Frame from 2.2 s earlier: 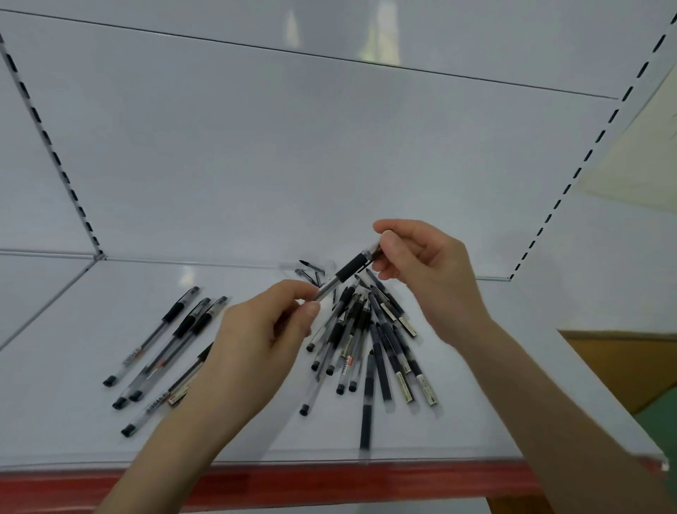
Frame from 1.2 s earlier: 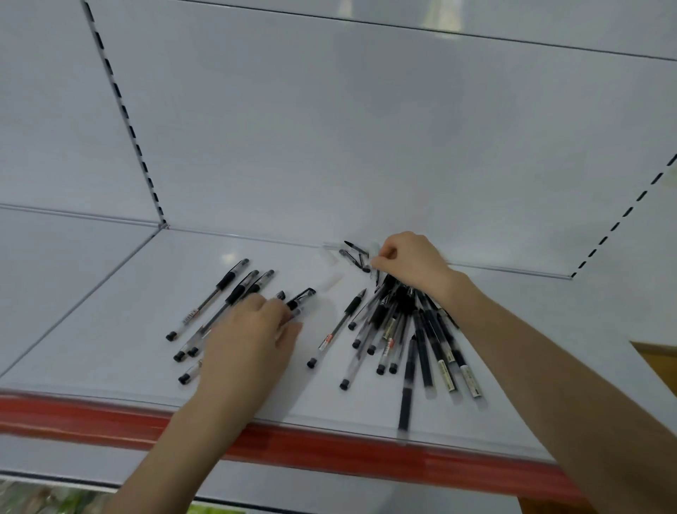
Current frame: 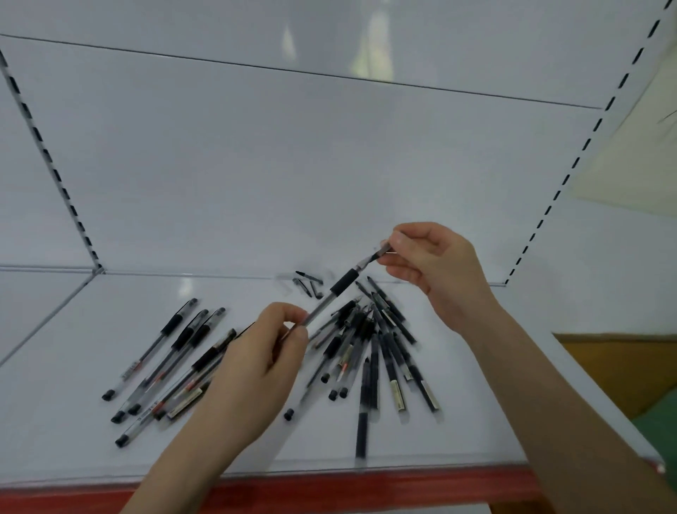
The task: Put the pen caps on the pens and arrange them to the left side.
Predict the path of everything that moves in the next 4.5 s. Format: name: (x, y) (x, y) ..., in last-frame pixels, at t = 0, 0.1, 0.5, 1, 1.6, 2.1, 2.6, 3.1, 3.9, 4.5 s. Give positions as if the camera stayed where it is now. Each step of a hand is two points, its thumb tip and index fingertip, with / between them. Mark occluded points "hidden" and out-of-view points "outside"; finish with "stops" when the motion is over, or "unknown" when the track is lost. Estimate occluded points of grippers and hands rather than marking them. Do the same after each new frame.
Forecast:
clear pen with black grip: (319, 307) (329, 306) (335, 303) (316, 310) (214, 356) (211, 356) (203, 369) stops
pen cap with black clip: (379, 253) (388, 252) (379, 263) (353, 270) (247, 319) stops
translucent pen cap: hidden hidden hidden hidden hidden (325, 281) (389, 269) (414, 286) (401, 300) (434, 305)
left hand: (304, 320)/(317, 322) (314, 320)/(327, 322) (322, 315)/(328, 325) (304, 321)/(316, 315) (209, 369)/(209, 358) (211, 371)/(206, 355) (304, 327)/(306, 328) (316, 317)/(310, 319) (331, 367)/(320, 355) (376, 365)/(364, 372)
right hand: (391, 234)/(393, 230) (397, 235)/(399, 230) (384, 250)/(381, 243) (359, 252)/(356, 256) (340, 270)/(338, 269) (329, 283)/(337, 283) (385, 265)/(390, 262) (412, 284)/(412, 268) (399, 297)/(399, 287) (432, 303)/(434, 292)

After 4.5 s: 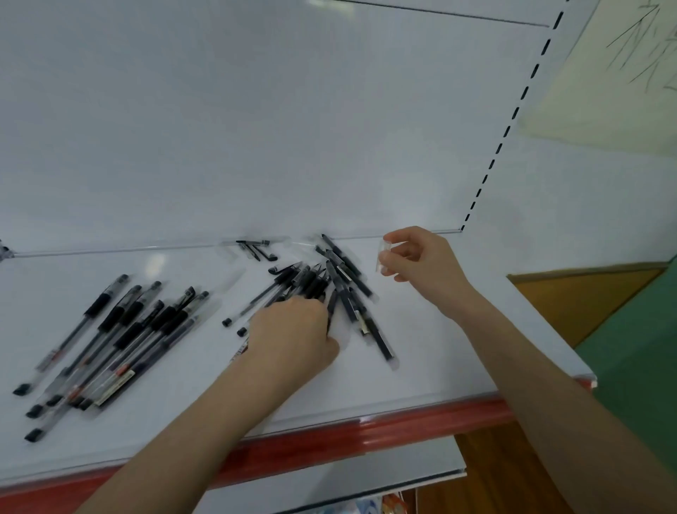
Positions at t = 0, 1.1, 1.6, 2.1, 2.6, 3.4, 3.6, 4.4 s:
dark rollerball pen: (309, 313) (254, 280) (249, 281) (141, 321) (110, 337) hidden hidden hidden
translucent pen cap: (383, 255) (301, 214) (286, 237) (181, 278) hidden hidden hidden hidden
clear pen with black grip: hidden hidden hidden hidden hidden (272, 300) (269, 300) (261, 277)
pen cap with black clip: hidden hidden hidden hidden (259, 250) (362, 251) (361, 247) (315, 237)
left hand: (325, 322)/(310, 332) (240, 298)/(248, 289) (240, 285)/(260, 283) (140, 325)/(137, 331) (112, 342)/(105, 331) (285, 306)/(271, 309) (255, 333)/(260, 327) (248, 291)/(246, 294)
right hand: (381, 253)/(382, 242) (298, 213)/(298, 193) (292, 219)/(290, 212) (293, 235)/(291, 232) (271, 251)/(272, 251) (371, 241)/(360, 237) (371, 239)/(369, 231) (325, 214)/(317, 201)

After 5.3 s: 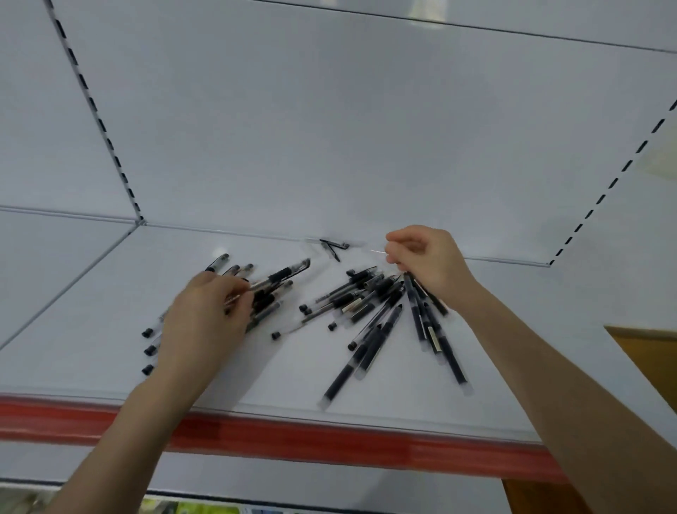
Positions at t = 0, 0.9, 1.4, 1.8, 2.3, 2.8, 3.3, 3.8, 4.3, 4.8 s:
clear pen with black grip: (315, 315) (315, 315) (317, 303) (329, 272) (344, 278) (341, 274) (246, 280) (194, 305) hidden hidden
pen cap with black clip: (335, 244) (342, 243) (403, 239) (399, 243) (399, 253) (388, 251) (278, 248) (227, 271) hidden hidden
clear pen with black grip: hidden hidden hidden (340, 295) (340, 295) (340, 295) (340, 295) (340, 295) (334, 289) (348, 273)
pen cap with black clip: (331, 252) (331, 252) (331, 252) (331, 252) (331, 252) (331, 252) (331, 252) (323, 251) (419, 237) (440, 238)
left hand: (245, 291)/(246, 286) (290, 320)/(286, 302) (297, 302)/(306, 307) (297, 288)/(307, 286) (312, 291)/(321, 289) (325, 281)/(336, 276) (237, 286)/(240, 291) (198, 305)/(189, 296) (336, 280)/(321, 292) (340, 272)/(344, 282)
right hand: (388, 244)/(383, 238) (352, 239)/(346, 236) (410, 241)/(402, 234) (406, 236)/(402, 230) (398, 250)/(392, 238) (397, 235)/(388, 233) (361, 234)/(357, 230) (323, 248)/(324, 243) (410, 237)/(416, 230) (444, 225)/(444, 215)

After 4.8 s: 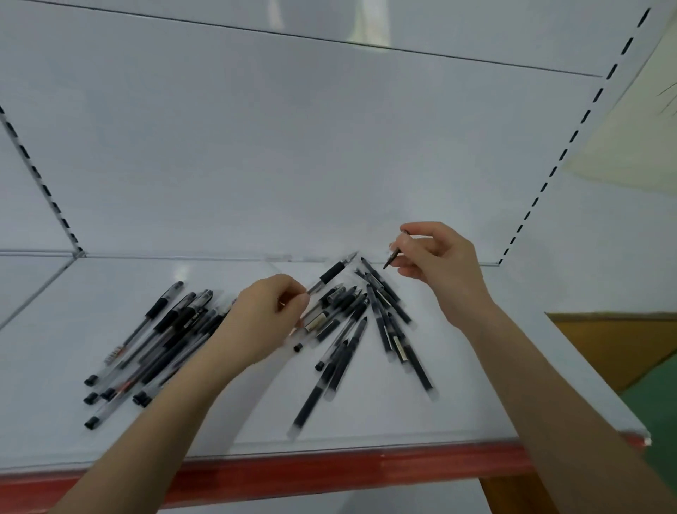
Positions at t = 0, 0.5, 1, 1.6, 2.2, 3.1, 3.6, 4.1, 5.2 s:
clear pen with black grip: (311, 290) (299, 293) (306, 291) (228, 309) (158, 336) hidden hidden hidden hidden
pen cap with black clip: (397, 250) (351, 244) (345, 251) (268, 271) (200, 299) hidden hidden hidden hidden
dark rollerball pen: hidden hidden (329, 312) (329, 312) (329, 312) (329, 312) (314, 282) (301, 289) (193, 315)
translucent pen cap: hidden hidden hidden hidden (277, 265) (404, 276) (381, 255) (364, 261) (223, 285)
left hand: (302, 292)/(307, 300) (286, 301)/(299, 308) (294, 297)/(307, 306) (218, 312)/(225, 318) (157, 336)/(152, 326) (324, 310)/(313, 313) (287, 287)/(299, 293) (269, 295)/(284, 298) (181, 322)/(179, 325)
right hand: (399, 237)/(399, 228) (356, 223)/(357, 213) (350, 235)/(347, 223) (327, 250)/(322, 243) (279, 262)/(281, 259) (404, 281)/(407, 269) (378, 254)/(371, 249) (358, 259)/(346, 255) (342, 258)/(336, 254)

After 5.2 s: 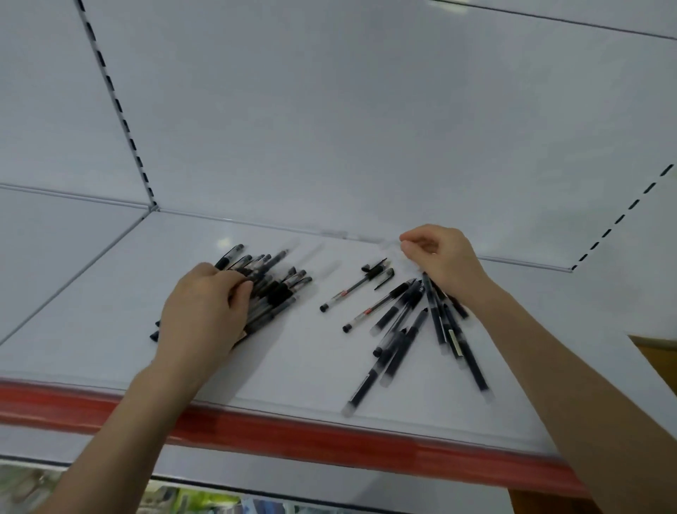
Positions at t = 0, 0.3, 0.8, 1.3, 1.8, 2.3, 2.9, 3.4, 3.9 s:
dark rollerball pen: (252, 278) (238, 290) (246, 288) (241, 294) (241, 294) hidden hidden hidden hidden
translucent pen cap: hidden hidden (369, 243) (416, 232) (450, 246) (408, 249) hidden hidden hidden
clear pen with black grip: (354, 286) (354, 286) (354, 286) (354, 286) (354, 283) (331, 266) (321, 265) (323, 262) (353, 270)
pen cap with black clip: (385, 279) (385, 279) (385, 279) (385, 279) (385, 279) (385, 279) (383, 282) (396, 234) (410, 246)
left hand: (242, 283)/(240, 285) (229, 294)/(224, 280) (242, 288)/(242, 282) (339, 279)/(337, 270) (350, 284)/(345, 278) (314, 274)/(321, 268) (305, 283)/(316, 277) (312, 272)/(323, 266) (338, 276)/(349, 266)
right hand: (402, 241)/(396, 237) (376, 231)/(371, 229) (369, 239)/(369, 241) (423, 216)/(414, 226) (457, 232)/(449, 246) (410, 247)/(407, 250) (382, 275)/(382, 267) (395, 238)/(395, 231) (414, 237)/(408, 227)

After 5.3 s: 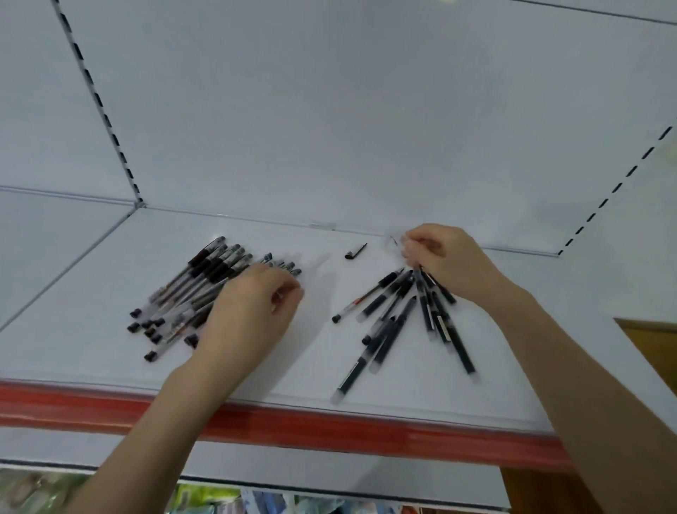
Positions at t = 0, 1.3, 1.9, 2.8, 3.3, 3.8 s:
translucent pen cap: (400, 244) (415, 239) (424, 225) (420, 224) (409, 224) (358, 237)
dark rollerball pen: (364, 359) (348, 276) (351, 271) (349, 264) (353, 263) (314, 268)
left hand: (296, 286)/(297, 287) (346, 274)/(360, 286) (346, 272)/(372, 279) (344, 269)/(369, 266) (350, 270)/(367, 266) (309, 270)/(320, 271)
right hand: (403, 239)/(397, 246) (426, 235)/(412, 233) (423, 227)/(417, 218) (418, 218)/(409, 210) (417, 207)/(395, 210) (379, 222)/(364, 213)

